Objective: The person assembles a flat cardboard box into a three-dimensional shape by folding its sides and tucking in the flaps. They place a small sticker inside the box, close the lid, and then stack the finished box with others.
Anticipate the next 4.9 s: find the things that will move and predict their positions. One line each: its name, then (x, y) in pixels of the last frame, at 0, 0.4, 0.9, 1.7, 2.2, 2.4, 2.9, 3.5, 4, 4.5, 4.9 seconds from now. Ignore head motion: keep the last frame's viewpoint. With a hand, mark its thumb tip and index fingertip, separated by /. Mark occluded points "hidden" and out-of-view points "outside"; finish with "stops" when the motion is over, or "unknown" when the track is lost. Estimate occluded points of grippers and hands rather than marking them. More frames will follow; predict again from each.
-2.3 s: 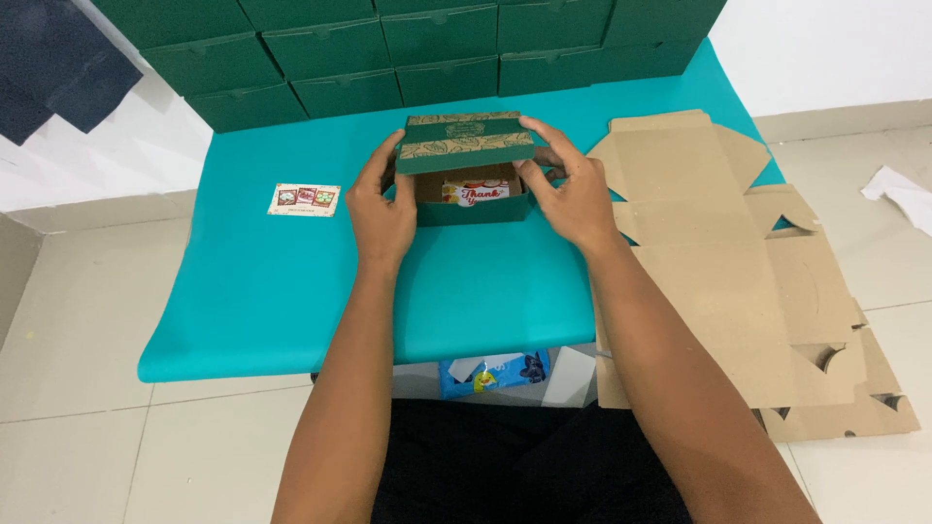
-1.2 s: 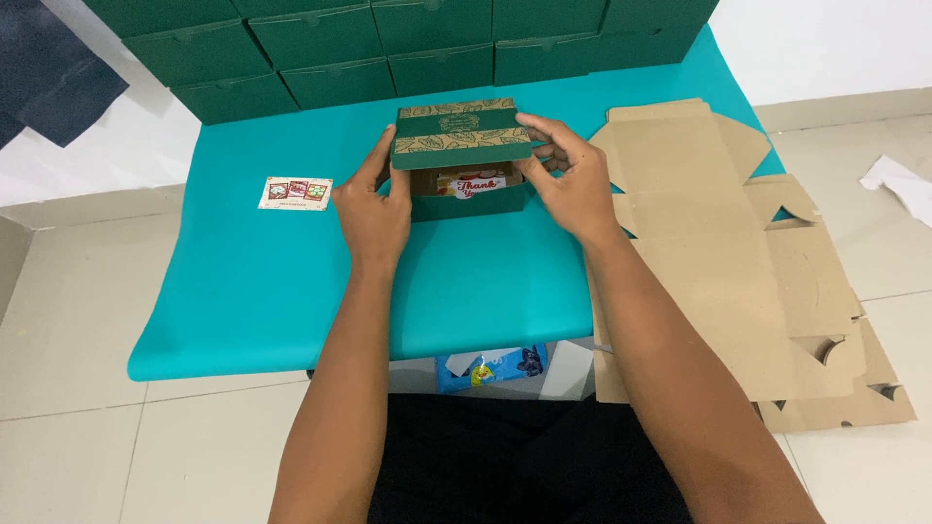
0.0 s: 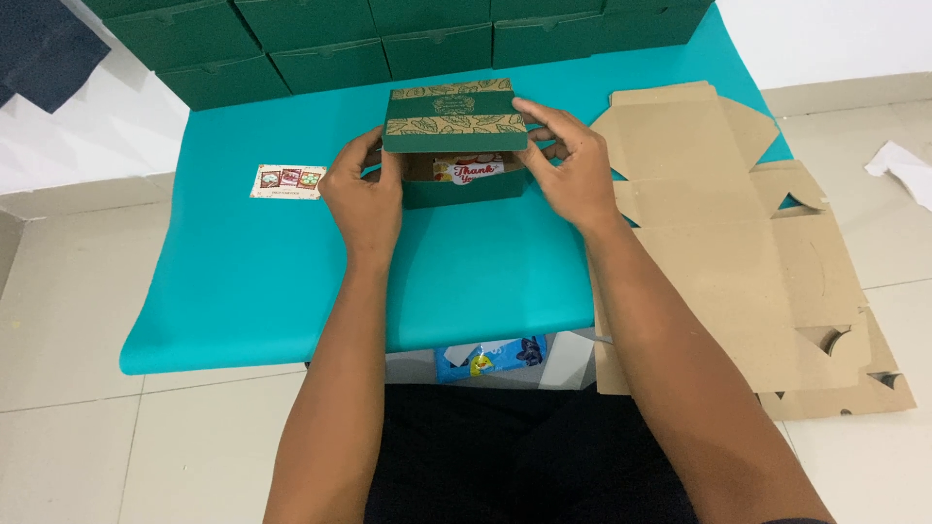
green gift box with leaf-patterned lid: (457, 144) (457, 140) (462, 129) stops
left hand: (391, 137)/(386, 128) (403, 142)/(398, 135) (446, 155)/(388, 111) (431, 149)/(405, 110) (423, 149)/(414, 120) (425, 150)/(414, 120) (422, 144)/(386, 114) (425, 144)/(400, 125) stops
right hand: (518, 138)/(522, 102) (518, 141)/(521, 105) (515, 146)/(523, 94) (508, 140)/(512, 110) (506, 145)/(508, 121) (500, 154)/(507, 126) (506, 140)/(512, 108) stops

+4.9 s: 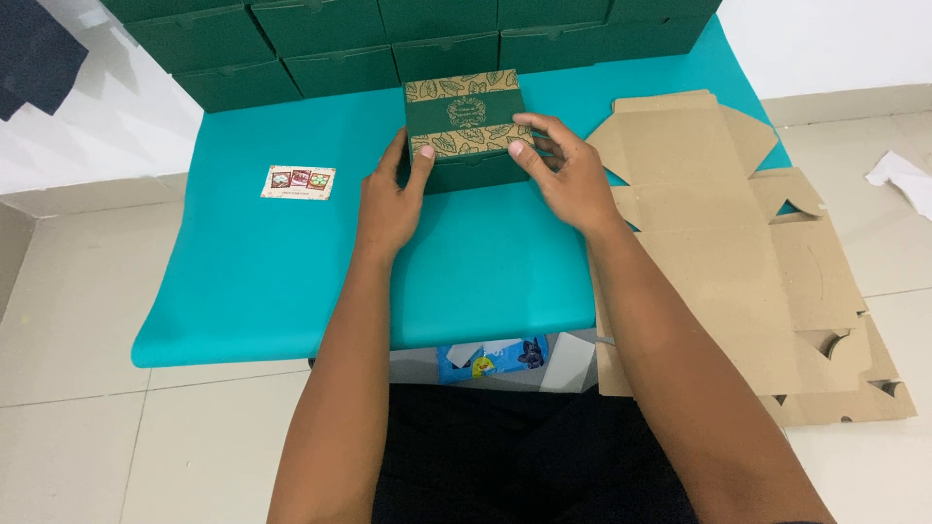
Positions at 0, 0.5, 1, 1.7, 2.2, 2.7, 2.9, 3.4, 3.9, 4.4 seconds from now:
green gift box with leaf-patterned lid: (467, 128) (463, 115) (458, 109) (490, 90) (477, 102) (424, 111) (303, 141) (239, 128) (238, 124) (238, 101)
small white printed sticker card: (299, 182) (299, 182) (299, 182) (299, 182) (299, 182) (300, 221) (280, 234) (243, 241) (239, 239) (241, 215)
left hand: (433, 143)/(409, 127) (432, 147)/(405, 117) (413, 143)/(386, 107) (422, 140)/(401, 113) (422, 138)/(404, 119) (348, 228)/(329, 207) (324, 233)/(307, 218) (296, 254)/(292, 225) (306, 250)/(291, 214) (302, 226)/(277, 174)
right hand: (510, 141)/(516, 116) (512, 145)/(523, 98) (517, 150)/(531, 93) (553, 117)/(562, 76) (537, 118)/(544, 88) (474, 110)/(490, 90) (344, 129)/(369, 113) (273, 177)/(251, 137) (264, 157)/(248, 136) (457, 146)/(448, 106)

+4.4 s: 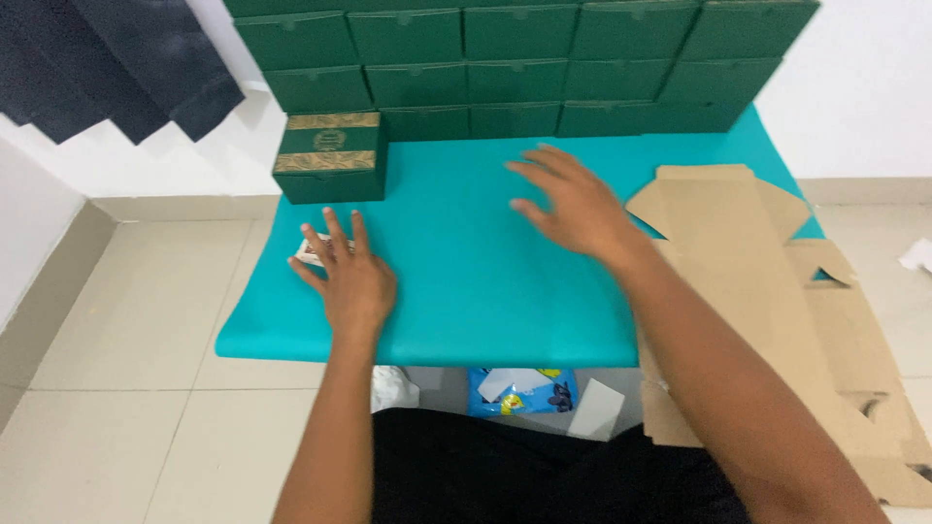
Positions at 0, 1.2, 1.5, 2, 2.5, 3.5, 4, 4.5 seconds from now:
green gift box with leaf-patterned lid: (332, 156) (319, 176) stops
kraft and green cardboard box blank: (735, 298) (735, 298) (735, 298) (736, 314) (735, 314) (774, 273) outside (857, 268)
small white printed sticker card: (326, 250) (323, 278) stops
left hand: (368, 265)/(353, 218) (383, 199)/(375, 165) (437, 219)/(441, 205) (429, 230)/(433, 229) (429, 230)/(432, 232) (435, 231)/(437, 227) stops
right hand: (520, 204)/(513, 171) (628, 307)/(646, 251) (647, 294)/(653, 263) (668, 285)/(684, 276) (631, 312)/(646, 282) (791, 266)/(788, 229) outside unknown

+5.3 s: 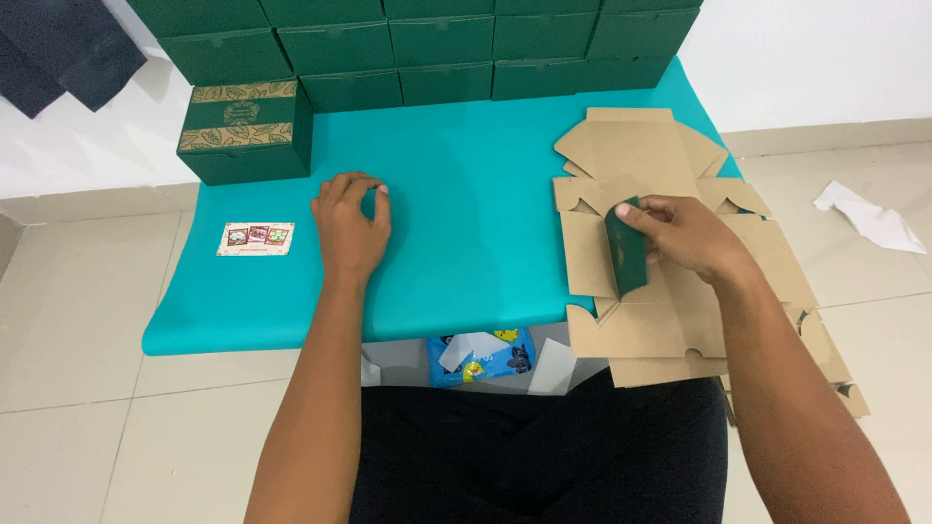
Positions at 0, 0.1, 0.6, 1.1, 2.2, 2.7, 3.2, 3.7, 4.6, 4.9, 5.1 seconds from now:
kraft and green cardboard box blank: (663, 240) (670, 243) (834, 200) (866, 107) (504, 170) (499, 161) (495, 170) (489, 169) (492, 177) stops
kraft and green cardboard box blank: (587, 255) (592, 256) (686, 241) stops
left hand: (379, 188)/(382, 189) (382, 188)/(383, 188) (382, 188)/(384, 188) (385, 187)/(382, 176) (419, 240)/(432, 208) (413, 247)/(435, 200) (428, 208)/(434, 204) (439, 205)/(449, 201) (461, 204)/(465, 195) (460, 202)/(464, 196) (464, 201)/(472, 199)
right hand: (628, 205)/(630, 214) (662, 211)/(663, 220) (867, 105)/(834, 93) (727, 188)/(672, 173) (500, 199)/(488, 178) (536, 168)/(524, 156) (523, 189)/(511, 180) (518, 199)/(508, 199) (504, 205)/(492, 206) stops

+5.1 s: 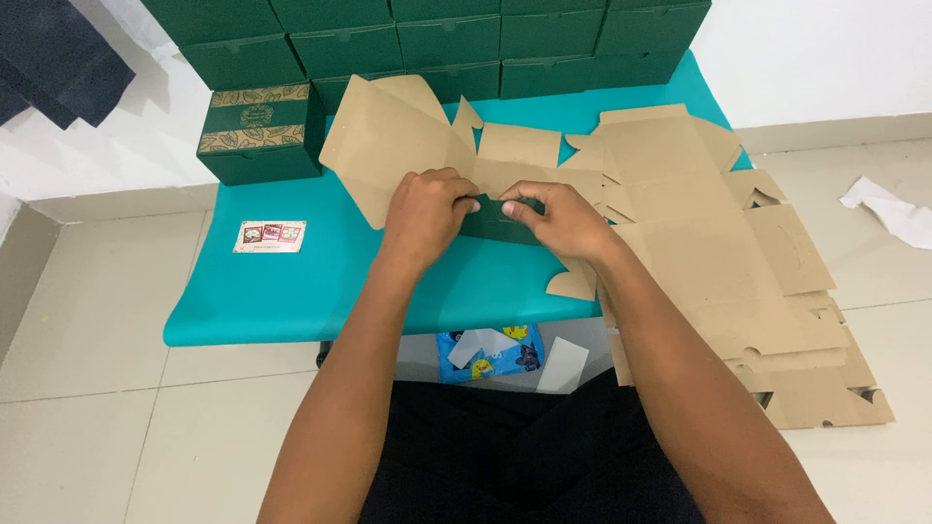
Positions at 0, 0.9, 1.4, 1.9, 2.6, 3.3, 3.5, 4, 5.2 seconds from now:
left hand: (469, 198)/(477, 195) (494, 205)/(503, 195) (501, 216)/(500, 199) (497, 223)/(497, 196) (495, 220)/(504, 206) (498, 221)/(505, 208) (497, 220)/(506, 210) (498, 222)/(508, 214) (509, 224)/(521, 191)
right hand: (507, 203)/(492, 205) (511, 198)/(499, 205) (528, 210)/(526, 162) (560, 292)/(548, 212) (589, 224)/(575, 211) (544, 188)/(537, 184) (548, 186)/(542, 182) (522, 198)/(520, 202) (527, 207)/(520, 201)

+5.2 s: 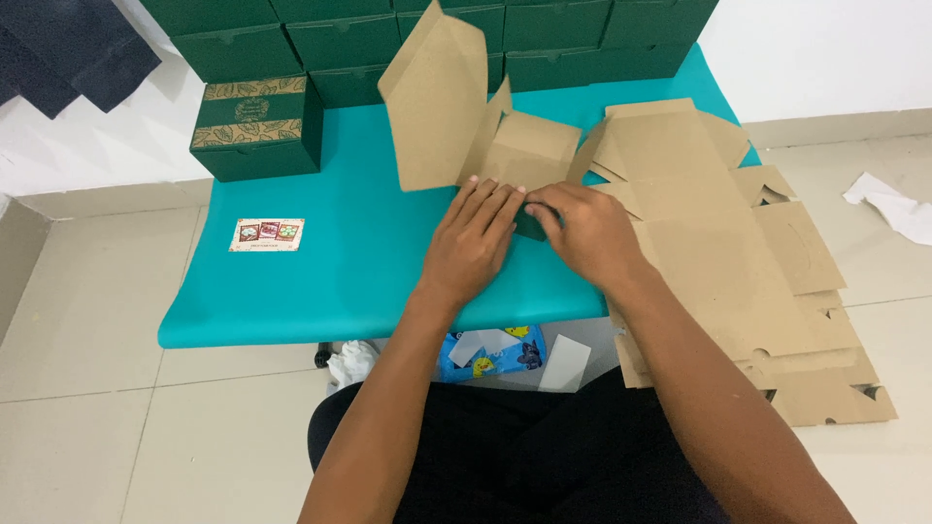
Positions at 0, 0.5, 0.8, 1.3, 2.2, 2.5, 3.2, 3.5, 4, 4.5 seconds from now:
kraft and green cardboard box blank: (502, 157) (504, 163) (522, 170) (516, 158) (505, 158) stops
left hand: (513, 223)/(525, 189) (533, 234)/(510, 204) (535, 242)/(502, 221) (495, 232)/(514, 189) (441, 208)/(449, 202) (424, 204)/(427, 208) (474, 196)/(461, 199) (465, 192)/(463, 195) (460, 189)/(461, 193) (486, 208)/(484, 203)
right hand: (532, 205)/(525, 199) (602, 189)/(576, 167) (589, 202)/(578, 150) (518, 224)/(518, 213) (535, 208)/(526, 209) (538, 188)/(533, 200) (512, 201)/(512, 216) (517, 192)/(513, 211) (513, 191)/(507, 204) (513, 194)/(505, 207)

